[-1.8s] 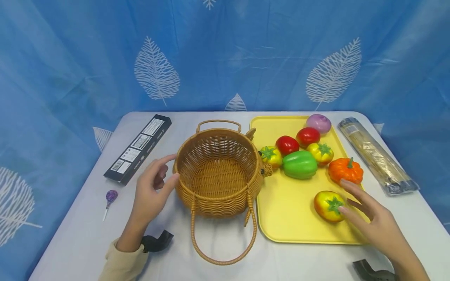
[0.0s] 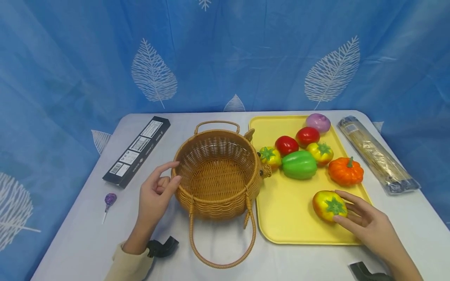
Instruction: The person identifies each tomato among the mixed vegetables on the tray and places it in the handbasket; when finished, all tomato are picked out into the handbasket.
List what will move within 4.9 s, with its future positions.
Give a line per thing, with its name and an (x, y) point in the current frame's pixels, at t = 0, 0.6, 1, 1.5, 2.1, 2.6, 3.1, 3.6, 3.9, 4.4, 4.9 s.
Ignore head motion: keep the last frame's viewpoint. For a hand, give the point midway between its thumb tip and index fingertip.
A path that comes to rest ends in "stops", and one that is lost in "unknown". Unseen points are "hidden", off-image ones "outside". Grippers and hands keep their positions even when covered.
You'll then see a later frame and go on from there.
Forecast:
yellow-red tomato with green stem: (330, 207) (316, 195) (307, 185) (292, 176) (273, 168) (252, 165) (236, 166) (221, 166) (211, 174) (220, 186) (220, 186)
right hand: (338, 205) (324, 194) (315, 184) (302, 174) (283, 165) (263, 162) (247, 164) (228, 165) (222, 168) (227, 167) (275, 151)

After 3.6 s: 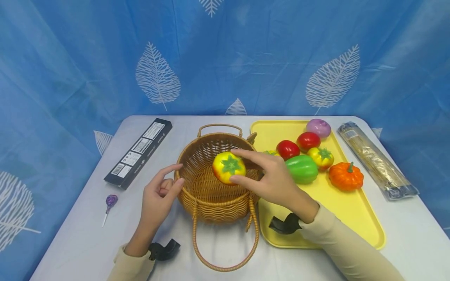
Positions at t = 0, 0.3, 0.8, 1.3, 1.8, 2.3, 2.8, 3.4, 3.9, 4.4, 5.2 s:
yellow-red tomato with green stem: (229, 168) (219, 175) (229, 188) stops
right hand: (232, 167) (226, 170) (231, 169) (278, 154) (326, 136) (337, 141) (328, 147) (323, 153) stops

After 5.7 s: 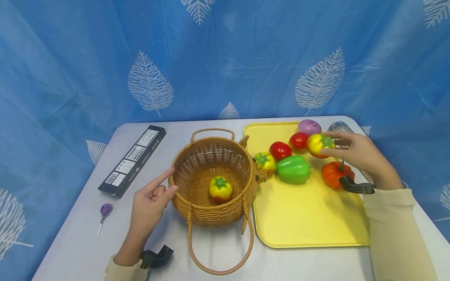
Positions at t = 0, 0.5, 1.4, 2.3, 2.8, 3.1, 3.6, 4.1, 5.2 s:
yellow-red tomato with green stem: (321, 145) (312, 142) (284, 158) (236, 168) (215, 175) (204, 181) (210, 171) stops
right hand: (324, 143) (316, 141) (287, 159) (240, 170) (217, 177) (205, 183) (217, 172) (270, 138) (310, 130)

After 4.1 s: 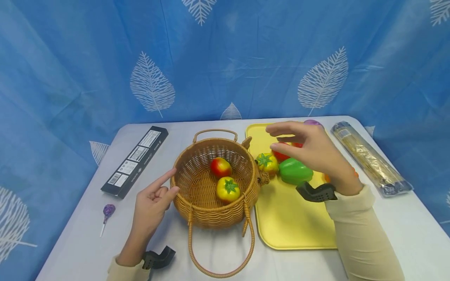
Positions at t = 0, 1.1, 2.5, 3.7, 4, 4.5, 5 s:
red tomato: (297, 144) (297, 144) (304, 143) (298, 143) (298, 143) (298, 136) (294, 128)
right hand: (272, 139) (313, 131) (308, 137) (304, 139) (304, 138) (303, 132) (300, 125)

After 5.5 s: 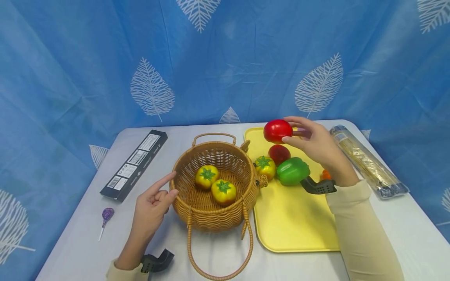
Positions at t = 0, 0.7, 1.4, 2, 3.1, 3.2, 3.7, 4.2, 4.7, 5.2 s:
red tomato: (278, 130) (260, 138) (231, 163) (214, 180) (212, 205) stops
right hand: (285, 129) (267, 136) (237, 161) (219, 179) (219, 181) (227, 173) (272, 138) (285, 134) (284, 141) (279, 148)

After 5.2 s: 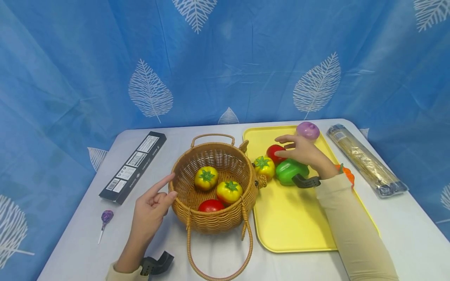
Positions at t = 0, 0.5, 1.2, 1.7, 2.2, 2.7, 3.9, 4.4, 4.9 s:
red tomato: (276, 154) (276, 153) (275, 153) (276, 150) (275, 144) (273, 141) (246, 151) (232, 162) (230, 163)
right hand: (277, 148) (277, 149) (277, 150) (278, 146) (278, 140) (274, 138) (246, 149) (230, 161) (226, 163)

